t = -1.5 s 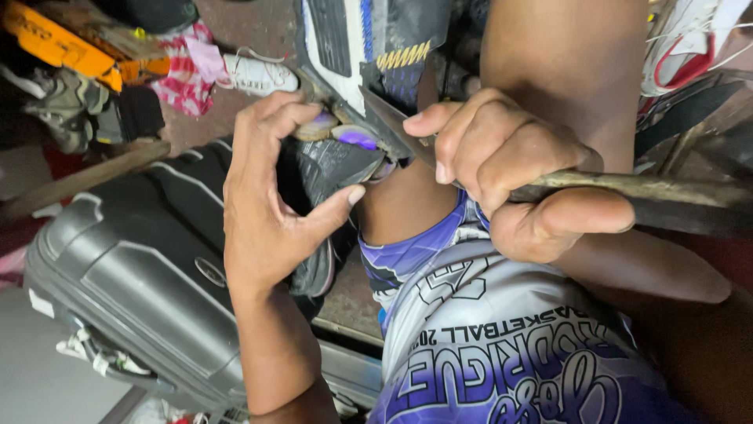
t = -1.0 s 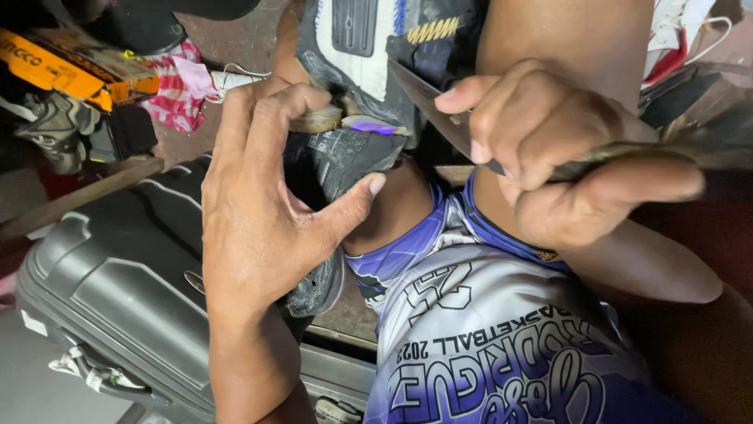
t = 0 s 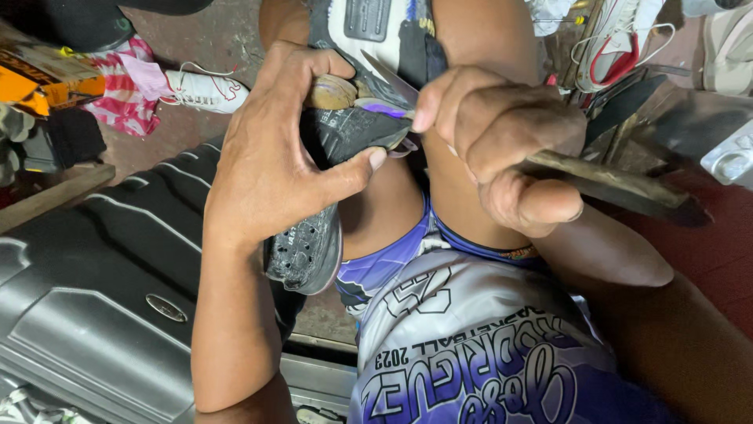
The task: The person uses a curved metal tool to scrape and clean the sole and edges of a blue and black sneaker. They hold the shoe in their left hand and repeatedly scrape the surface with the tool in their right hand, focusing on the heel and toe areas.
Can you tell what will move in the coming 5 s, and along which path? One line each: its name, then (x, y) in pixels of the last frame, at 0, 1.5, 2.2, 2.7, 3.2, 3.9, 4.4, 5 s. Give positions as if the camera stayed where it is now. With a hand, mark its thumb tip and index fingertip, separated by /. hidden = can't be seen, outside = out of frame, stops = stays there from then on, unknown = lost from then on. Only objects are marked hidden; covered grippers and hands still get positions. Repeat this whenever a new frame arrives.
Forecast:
blue and black sneaker: (376, 26) (338, 20) (284, 3) (267, 44) (326, 69) outside outside outside
curved metal knife: (535, 159) (654, 166) (316, 105) (314, 72) (358, 51) outside outside (518, 41)
black and purple outsole: (329, 171) (326, 213) (304, 219) (281, 163) (277, 165) (269, 168) (381, 57) hidden
left hand: (377, 161)/(341, 82) (335, 226)/(310, 134) (283, 234)/(264, 142) (271, 188)/(242, 104) (314, 153)/(279, 72) (252, 187)/(217, 66) (355, 50)/(294, 15) (369, 7)/(404, 12)
right hand: (581, 220)/(482, 180) (659, 200)/(568, 191) (339, 118)/(359, 66) (298, 144)/(331, 114) (343, 109)/(345, 76) outside (630, 2)/outside (507, 23)/(467, 13)

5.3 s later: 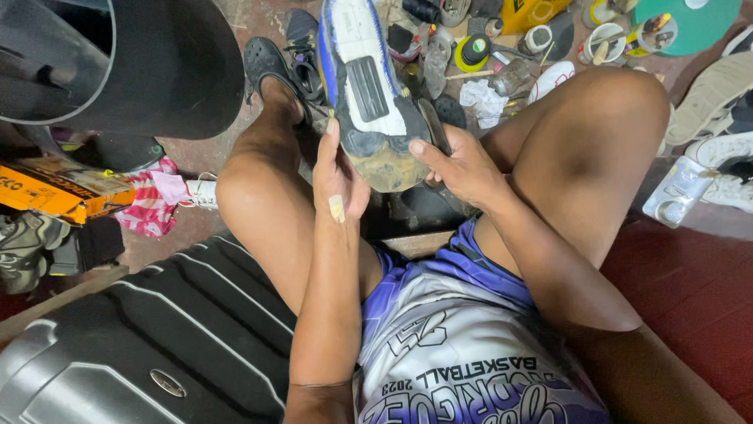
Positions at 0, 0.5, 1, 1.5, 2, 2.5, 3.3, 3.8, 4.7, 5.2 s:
blue and black sneaker: (368, 92) (334, 82) (331, 80) (320, 108) (327, 115) (377, 119) (384, 118) (380, 118) stops
curved metal knife: (435, 130) (427, 122) (430, 115) (415, 143) (480, 121) (495, 105) (452, 108) (456, 79) (427, 94) (431, 105)
left hand: (331, 124)/(353, 101) (351, 126)/(341, 115) (359, 129)/(347, 117) (325, 134)/(335, 103) (312, 134)/(352, 110) (364, 130)/(402, 125) (355, 118)/(394, 105) (356, 114)/(400, 115) (350, 114)/(392, 115) (349, 118)/(388, 115)
right hand: (413, 145)/(412, 151) (390, 162)/(416, 86) (402, 138)/(402, 109) (386, 183)/(393, 127) (492, 98)/(467, 108) outside/(564, 74) (551, 39)/(493, 101) (569, 6)/(495, 60) (543, 25)/(465, 84) (530, 39)/(468, 98)

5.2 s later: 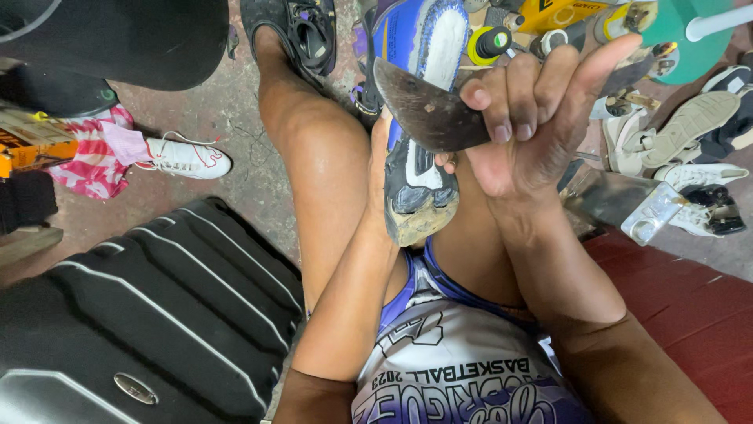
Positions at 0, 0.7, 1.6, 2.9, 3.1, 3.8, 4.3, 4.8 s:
blue and black sneaker: (418, 118) (416, 133) (417, 136) (424, 131) (419, 134) (420, 139) (405, 116) (423, 131)
curved metal knife: (494, 112) (498, 102) (496, 106) (494, 117) (492, 123) (486, 114) (483, 135) (488, 116)
left hand: (385, 108)/(431, 111) (391, 104)/(435, 112) (388, 108)/(433, 124) (388, 115)/(431, 118) (385, 118)/(432, 119) (385, 115)/(427, 119) (366, 105)/(419, 101) (398, 122)/(425, 113)
right hand: (630, 60)/(548, 115) (623, 37)/(549, 97) (614, 33)/(544, 93) (598, 39)/(538, 108) (599, 40)/(539, 113) (605, 38)/(537, 101) (576, 43)/(528, 119) (623, 51)/(544, 108)

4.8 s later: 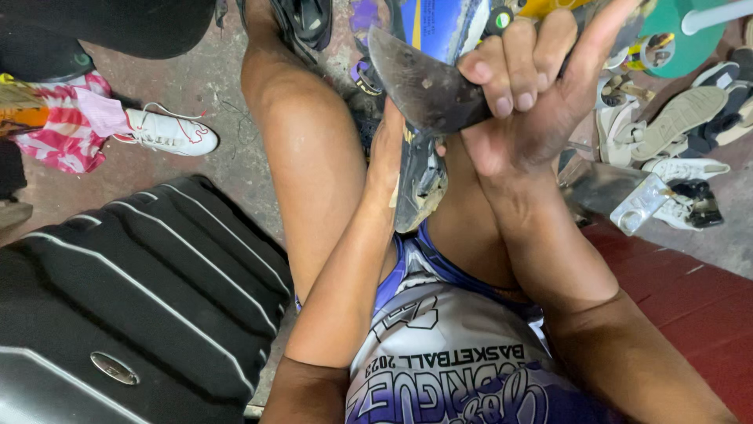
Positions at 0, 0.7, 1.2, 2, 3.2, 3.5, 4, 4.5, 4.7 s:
blue and black sneaker: (421, 106) (407, 86) (411, 98) (397, 84) (427, 81) (413, 82) (422, 84) (410, 77) (406, 78)
curved metal knife: (494, 88) (487, 112) (482, 103) (521, 94) (505, 105) (502, 109) (512, 99) (496, 110) (501, 111)
left hand: (397, 94)/(423, 87) (372, 70)/(428, 72) (374, 79)/(417, 76) (365, 60)/(400, 42) (395, 66)/(406, 52) (374, 57)/(401, 49) (395, 65)/(393, 52) (377, 58)/(382, 47) (368, 53)/(375, 42)
right hand: (637, 25)/(554, 81) (595, 10)/(538, 89) (607, 16)/(538, 82) (653, 16)/(573, 77) (632, 10)/(558, 89) (614, 11)/(555, 84) (654, 12)/(569, 90) (585, 6)/(553, 77) (601, 15)/(556, 83)

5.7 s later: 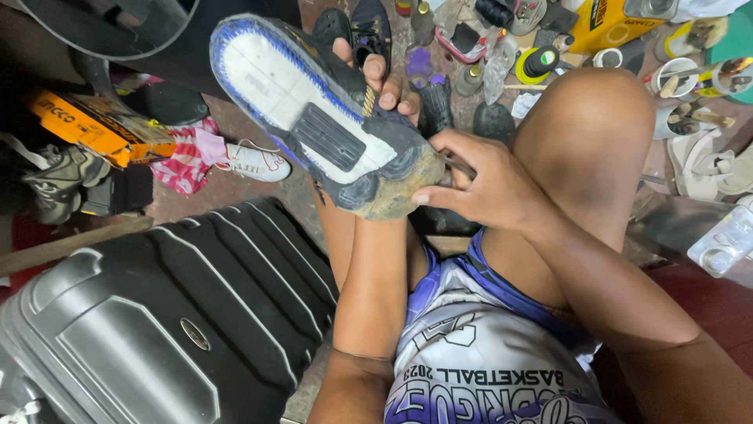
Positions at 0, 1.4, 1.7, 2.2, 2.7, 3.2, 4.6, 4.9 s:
blue and black sneaker: (327, 120) (456, 178) (466, 183) (458, 225) (430, 252) (439, 260) (439, 267) (450, 251)
curved metal knife: (456, 167) (529, 144) (524, 149) (504, 163) (597, 119) (549, 173) (535, 149) (562, 168)
left hand: (327, 94)/(345, 46) (464, 205)/(434, 192) (495, 218)/(446, 171) (482, 227)/(414, 123) (412, 198)/(416, 139) (435, 210)/(436, 144) (445, 264)/(419, 165) (462, 234)/(432, 160)
right hand: (418, 195)/(431, 158) (490, 173)/(479, 93) (487, 178)/(461, 107) (481, 186)/(443, 131) (740, 76)/(616, 85) (663, 149)/(579, 145) (519, 203)/(559, 132) (533, 201)/(525, 186)

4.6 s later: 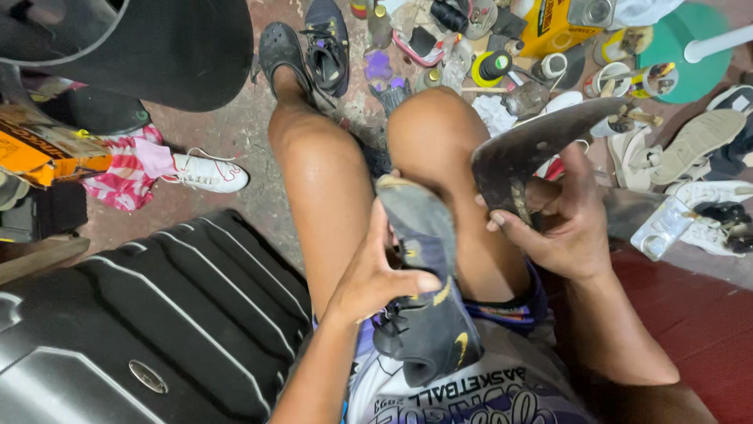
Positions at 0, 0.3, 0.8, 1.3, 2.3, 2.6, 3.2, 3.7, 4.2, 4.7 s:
blue and black sneaker: (426, 283) (436, 265) (442, 212) (441, 207) (431, 211) (433, 212) (434, 210) (430, 212) (435, 211) (440, 217)
curved metal knife: (518, 159) (539, 175) (495, 210) (481, 200) (471, 180) (470, 190) (474, 189) (468, 177) (478, 180) (482, 159)
left hand: (434, 282)/(398, 174) (448, 248)/(412, 168) (437, 168)/(412, 124) (440, 166)/(407, 125) (422, 163)/(402, 123) (428, 164)/(402, 124) (426, 162)/(406, 124) (436, 170)/(403, 119) (433, 166)/(402, 125) (455, 184)/(416, 127)
right hand: (501, 212)/(541, 142) (512, 208)/(504, 193) (489, 195)/(486, 172) (490, 186)/(471, 145) (464, 182)/(449, 159) (456, 175)/(454, 142) (487, 178)/(462, 140) (485, 179)/(471, 142) (495, 181)/(478, 145) (496, 169)/(487, 136)

